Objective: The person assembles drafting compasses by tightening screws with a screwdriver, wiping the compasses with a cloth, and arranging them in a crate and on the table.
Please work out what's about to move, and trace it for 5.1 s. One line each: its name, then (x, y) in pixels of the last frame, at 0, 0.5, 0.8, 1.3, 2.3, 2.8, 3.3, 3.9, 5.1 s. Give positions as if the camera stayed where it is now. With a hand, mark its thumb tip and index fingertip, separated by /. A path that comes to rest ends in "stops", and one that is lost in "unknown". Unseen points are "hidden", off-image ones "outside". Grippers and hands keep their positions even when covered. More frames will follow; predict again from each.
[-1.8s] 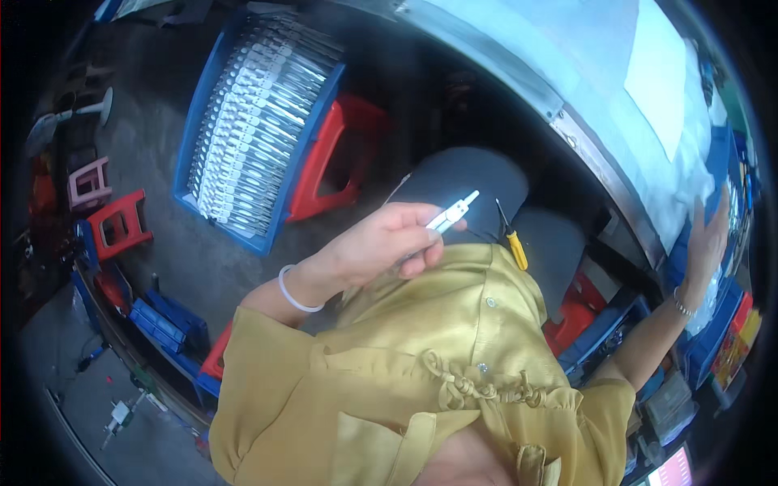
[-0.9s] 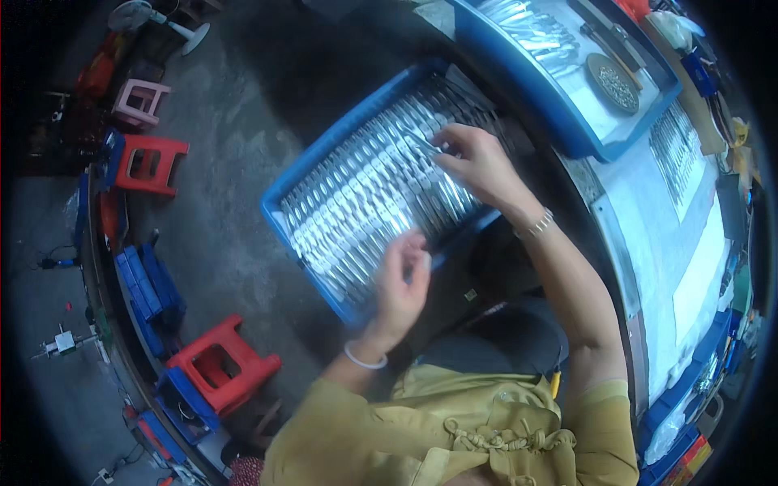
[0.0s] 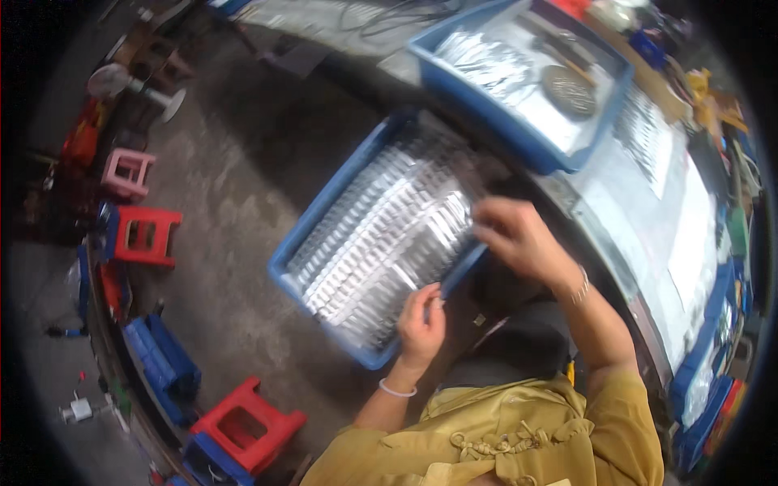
silver drafting compass: hidden hidden hidden hidden (664, 138) (553, 348) (557, 369) (555, 347) (551, 344)
yellow-handled screwdriver: (570, 368) (559, 349) (569, 336) (559, 353) (566, 346) (596, 347) (598, 349) (582, 376) (575, 365)
left hand: (433, 299)/(433, 286) (535, 350)/(548, 321) (640, 218)/(647, 214) (621, 99)/(627, 100) (652, 142)/(663, 135) (545, 360)/(547, 352) (549, 373)/(550, 380) (560, 355)/(557, 364) (549, 352)/(542, 353)
right hand: (477, 231)/(475, 221) (549, 367)/(558, 358) (564, 351)/(566, 342) (553, 359)/(555, 344) (559, 348)/(561, 341) (583, 351)/(582, 344) (587, 354)/(582, 349) (579, 390)/(588, 371) (576, 378)/(574, 361)

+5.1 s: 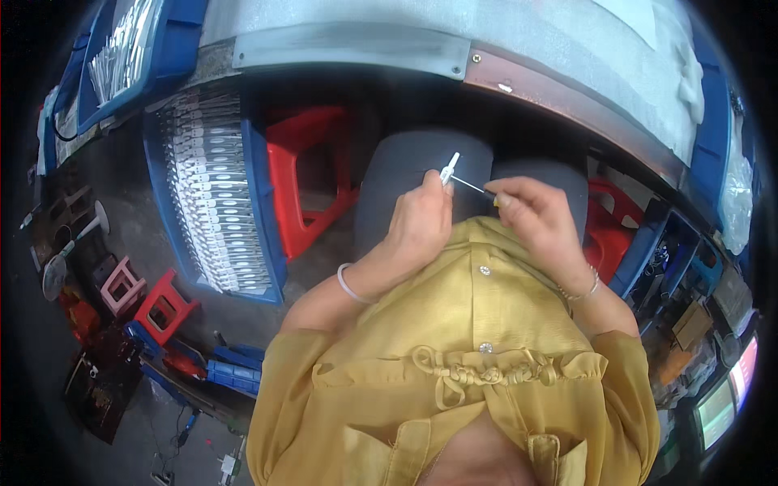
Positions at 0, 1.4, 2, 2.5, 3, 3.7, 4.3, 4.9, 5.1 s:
right hand: (500, 215)/(488, 188) (504, 210)/(490, 191) (497, 214)/(480, 189) (482, 199)/(474, 183) (501, 221)/(490, 195) (495, 192)/(481, 184) (478, 202)/(464, 176) (504, 217)/(489, 192) (496, 212)/(484, 182)

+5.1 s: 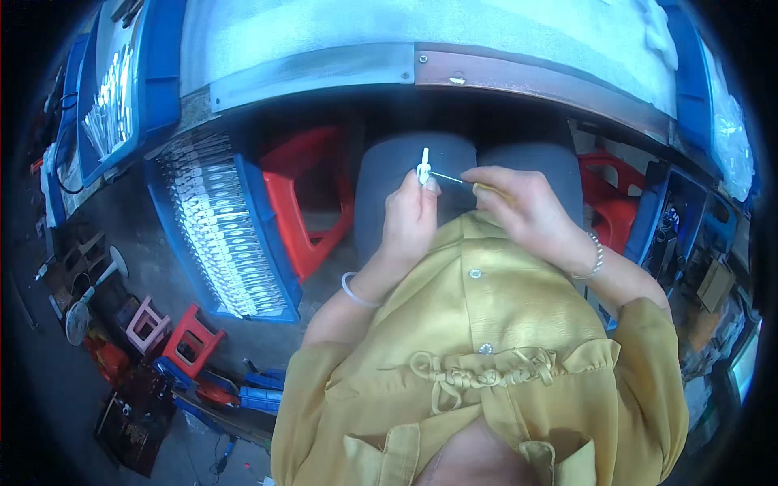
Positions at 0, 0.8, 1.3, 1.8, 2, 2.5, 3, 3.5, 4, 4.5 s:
silver drafting compass: (423, 174) (420, 166) (426, 178) (454, 188) (443, 180) (443, 187) (439, 197) (435, 207) (425, 215) (399, 200)
yellow-handled screwdriver: (474, 186) (472, 181) (466, 164) (484, 161) stops
left hand: (434, 180)/(434, 191) (427, 174)/(422, 181) (438, 183)/(446, 167) (442, 206)/(444, 194) (430, 202)/(432, 186) (432, 209)/(434, 189) (429, 220)/(428, 203) (425, 231)/(425, 209) (427, 214)/(455, 192) (381, 209)/(416, 205)
right hand: (484, 204)/(468, 176) (463, 186)/(451, 171) (475, 209)/(470, 193) (436, 227)/(448, 239) (431, 226)/(447, 239) (428, 230)/(443, 243) (427, 244)/(446, 255) (425, 254)/(443, 265) (422, 250)/(428, 260) (487, 177)/(492, 140)

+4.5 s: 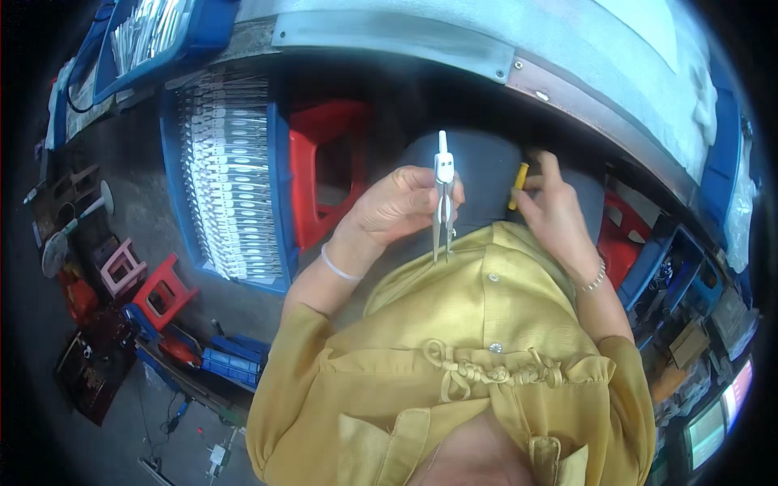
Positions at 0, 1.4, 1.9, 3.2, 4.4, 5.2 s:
silver drafting compass: (444, 192) (468, 182) (465, 175) (461, 172) (457, 168) (438, 171)
yellow-handled screwdriver: (520, 179) (499, 201) (508, 203) (508, 191) (483, 184) (515, 191)
left hand: (426, 196)/(457, 201) (471, 190)/(468, 197) (470, 188)/(461, 194) (465, 182)/(466, 193) (460, 180)/(458, 183) (448, 170)/(462, 188)
right hand: (520, 191)/(532, 158) (515, 226)/(507, 202) (520, 224)/(495, 184) (524, 212)/(509, 192) (498, 213)/(485, 179) (558, 204)/(556, 171)

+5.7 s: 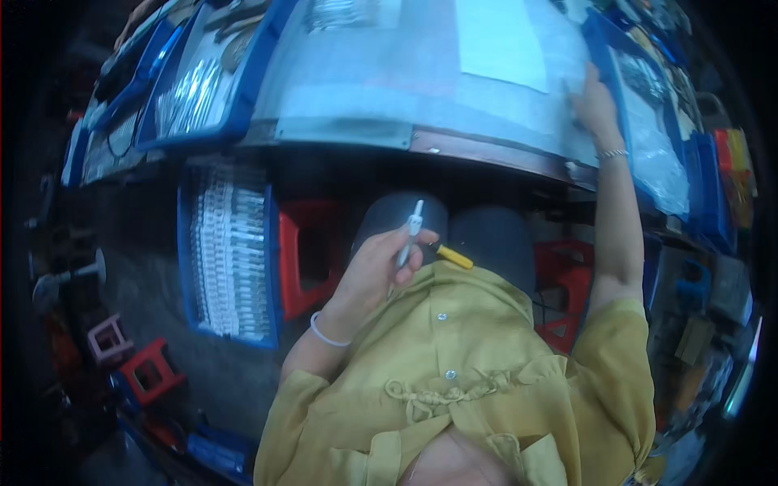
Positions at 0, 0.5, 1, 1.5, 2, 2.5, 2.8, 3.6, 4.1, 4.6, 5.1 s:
silver drafting compass: (410, 237) (420, 255) (415, 256) (411, 257) (407, 258) (397, 266) (408, 259) (399, 254) (390, 247) (397, 264) (391, 261)
small white wiping cloth: (576, 97) (442, 228) (414, 252) (400, 250) (409, 240) (415, 224) (426, 215) (437, 210) (425, 215) (554, 120) (577, 84)
left hand: (401, 228)/(428, 239) (415, 272)/(411, 256) (408, 272)/(403, 253) (405, 263)/(414, 270) (397, 275)/(398, 258) (395, 269)/(411, 277) (397, 279)/(396, 259) (389, 274)/(388, 254) (381, 266)/(382, 255) (392, 272)/(403, 288) (391, 277)/(396, 251)
right hand: (572, 91)/(583, 68) (445, 245)/(443, 213) (432, 240)/(428, 219) (424, 239)/(419, 218) (412, 234)/(409, 213) (427, 233)/(423, 212) (418, 232)/(416, 212) (425, 221)/(422, 198) (419, 226)/(421, 202) (553, 110)/(561, 90) (445, 215)/(423, 202)

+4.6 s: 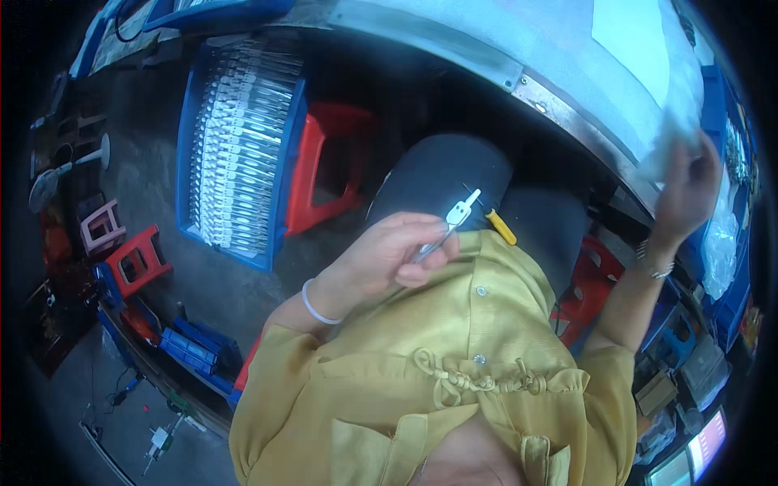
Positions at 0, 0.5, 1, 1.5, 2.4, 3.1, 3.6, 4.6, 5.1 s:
silver drafting compass: (450, 224) (440, 215) (296, 131) (216, 94) hidden hidden hidden hidden hidden
silver drafting compass: hidden hidden hidden hidden hidden hidden hidden (488, 121) (513, 182)
yellow-handled screwdriver: (496, 222) (496, 222) (496, 222) (496, 222) (496, 222) (503, 183) (491, 193) (546, 207) (561, 227)
small white wiping cloth: (666, 148) (694, 127) stops
left hand: (440, 231)/(447, 256) (437, 236)/(449, 203) (364, 243)/(353, 158) (286, 183)/(264, 172) (289, 185)/(277, 172) (445, 82)/(460, 57) unknown
right hand: (674, 141)/(688, 127) (536, 195)/(522, 170) (369, 233)/(359, 225) (220, 99)/(220, 97) (220, 96)/(221, 90) (495, 199)/(500, 180) (478, 199)/(482, 185) (503, 196)/(509, 181) (505, 214)/(512, 192)

